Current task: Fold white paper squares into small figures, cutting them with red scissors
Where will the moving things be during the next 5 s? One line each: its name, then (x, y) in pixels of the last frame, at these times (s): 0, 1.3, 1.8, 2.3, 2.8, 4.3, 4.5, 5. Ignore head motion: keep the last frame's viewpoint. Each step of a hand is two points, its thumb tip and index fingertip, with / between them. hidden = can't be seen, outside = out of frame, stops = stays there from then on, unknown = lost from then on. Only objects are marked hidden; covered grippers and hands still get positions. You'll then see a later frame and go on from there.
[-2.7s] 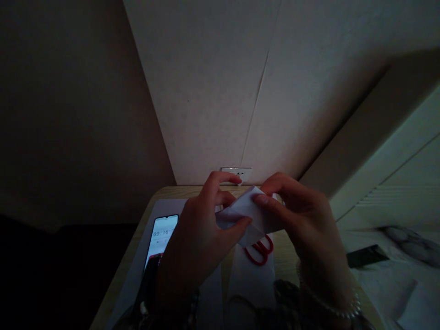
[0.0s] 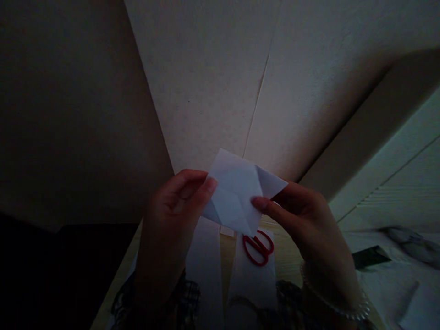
creased white paper: (237, 191) (232, 186) (228, 186) (180, 167) (182, 165) (209, 179) stops
red-handled scissors: (254, 244) (254, 244) (254, 244) (249, 240) (262, 231) (295, 228) stops
left hand: (218, 177)/(215, 187) (205, 182)/(195, 192) (202, 182)/(195, 192) (148, 168)/(145, 183) (151, 171)/(142, 183) (181, 178)/(167, 191) (179, 179)/(163, 189) (178, 180)/(166, 193)
right hand: (247, 197)/(263, 214) (256, 194)/(263, 208) (260, 192)/(259, 212) (262, 252)/(258, 248) (262, 240)/(261, 240) (268, 242)/(296, 236) (265, 236)/(294, 235) (268, 234)/(297, 237)

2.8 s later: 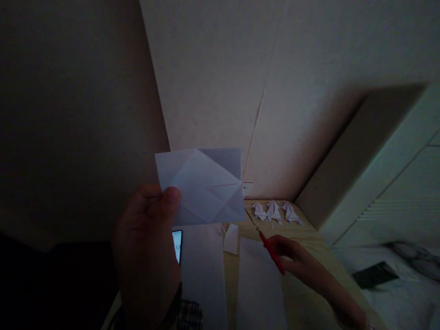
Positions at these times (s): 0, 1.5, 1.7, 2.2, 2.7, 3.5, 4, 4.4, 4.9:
creased white paper: (203, 186) (226, 198) (226, 198) (226, 199) (227, 199) (228, 200) (244, 217) (250, 224) (257, 220)
red-handled scissors: (268, 246) (300, 240) (299, 240) (301, 241) (299, 241) (268, 253) (263, 264) (272, 258) (272, 258)
left hand: (179, 191)/(172, 201) (204, 197)/(194, 208) (203, 198)/(192, 206) (202, 199)/(193, 210) (205, 197)/(194, 209) (207, 197)/(197, 204) (228, 205)/(227, 213) (238, 209)/(238, 217) (246, 205)/(242, 209)
right hand: (269, 255)/(267, 255) (277, 253)/(300, 249) (274, 248)/(299, 247) (276, 246)/(302, 249) (276, 252)/(299, 246) (266, 250)/(266, 252) (265, 261)/(266, 260) (269, 207)/(264, 213) (269, 201)/(270, 213)

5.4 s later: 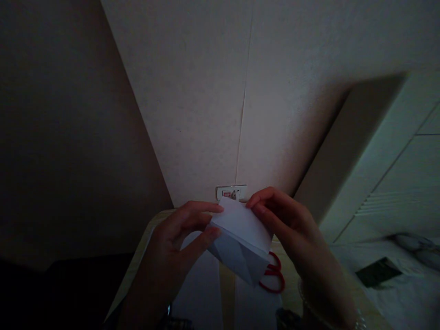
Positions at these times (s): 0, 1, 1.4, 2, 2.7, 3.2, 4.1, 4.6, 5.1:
creased white paper: (241, 240) (225, 208) (224, 209) (208, 206) (191, 204) (194, 203) (199, 202) (196, 204) (208, 217)
left hand: (223, 224)/(220, 214) (212, 221)/(209, 198) (215, 226)/(200, 187) (209, 211)/(184, 182) (201, 210)/(167, 182) (201, 211)/(168, 181) (206, 209)/(174, 180) (192, 206)/(166, 181) (172, 207)/(185, 184)
right hand: (251, 204)/(248, 211) (249, 212)/(241, 204) (243, 224)/(240, 203) (231, 223)/(237, 188) (222, 224)/(243, 206) (223, 215)/(240, 198) (223, 217)/(242, 195) (227, 217)/(225, 213) (237, 210)/(237, 209)

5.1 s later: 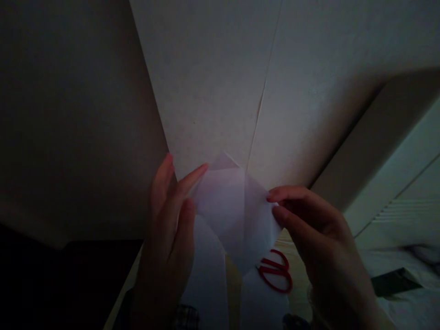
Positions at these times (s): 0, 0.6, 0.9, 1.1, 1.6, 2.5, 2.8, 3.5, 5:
creased white paper: (235, 210) (273, 249) (224, 212) (236, 226) (248, 231) (250, 249) (256, 245) (252, 237) (241, 218)
left hand: (195, 197)/(209, 174) (263, 270)/(262, 191) (227, 216)/(233, 206) (244, 223)/(243, 224) (242, 215)/(244, 235) (226, 200)/(243, 209) (248, 220)/(253, 216) (252, 225)/(255, 226) (247, 214)/(231, 201)
right hand: (267, 205)/(269, 204) (279, 196)/(284, 199) (289, 205)/(286, 190) (264, 212)/(260, 205) (260, 217)/(266, 210) (274, 214)/(265, 225) (287, 203)/(269, 209) (258, 223)/(263, 230) (255, 210)/(257, 214)

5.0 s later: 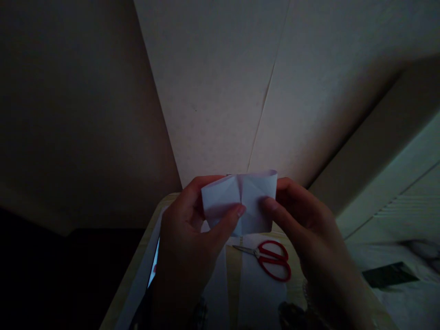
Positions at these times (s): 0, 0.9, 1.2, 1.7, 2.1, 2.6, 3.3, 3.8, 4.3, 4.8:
creased white paper: (241, 204) (246, 213) (247, 217) (248, 224) (242, 214) (236, 214) (217, 192) (234, 216) (246, 185) (246, 182)
left hand: (247, 200)/(231, 187) (251, 205)/(241, 203) (251, 208)/(243, 205) (251, 209)/(240, 209) (246, 205)/(235, 205) (235, 198)/(226, 198) (217, 187)/(204, 185) (238, 205)/(227, 202) (232, 193)/(212, 178) (228, 186)/(215, 194)
right hand: (256, 197)/(257, 200) (261, 196)/(268, 197) (263, 193)/(268, 199) (269, 192)/(277, 215) (255, 204)/(262, 219) (254, 201)/(251, 214) (237, 207)/(243, 224) (252, 199)/(259, 213) (269, 189)/(284, 189) (268, 190)/(289, 192)

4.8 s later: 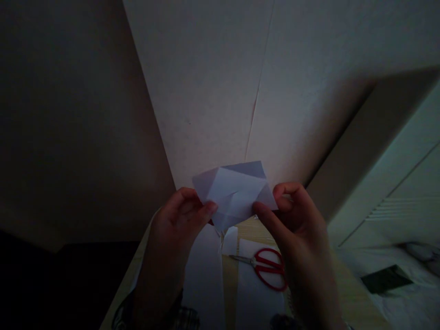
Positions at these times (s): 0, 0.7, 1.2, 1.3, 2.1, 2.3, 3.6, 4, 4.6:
creased white paper: (234, 193) (229, 195) (240, 218) (240, 218) (242, 221) (249, 224) (260, 229) (254, 240) (256, 252)
left hand: (218, 198)/(206, 205) (212, 193)/(196, 180) (225, 202)/(212, 181) (225, 202)/(211, 181) (223, 202)/(221, 192) (230, 204)/(228, 191) (242, 217)/(217, 173) (238, 216)/(228, 184) (245, 228)/(252, 208)
right hand: (254, 200)/(272, 202) (246, 203)/(261, 201) (267, 188)/(274, 184) (273, 188)/(275, 191) (283, 198)/(257, 224) (284, 194)/(259, 195) (268, 203)/(263, 186) (268, 204)/(261, 205) (264, 221)/(247, 227)

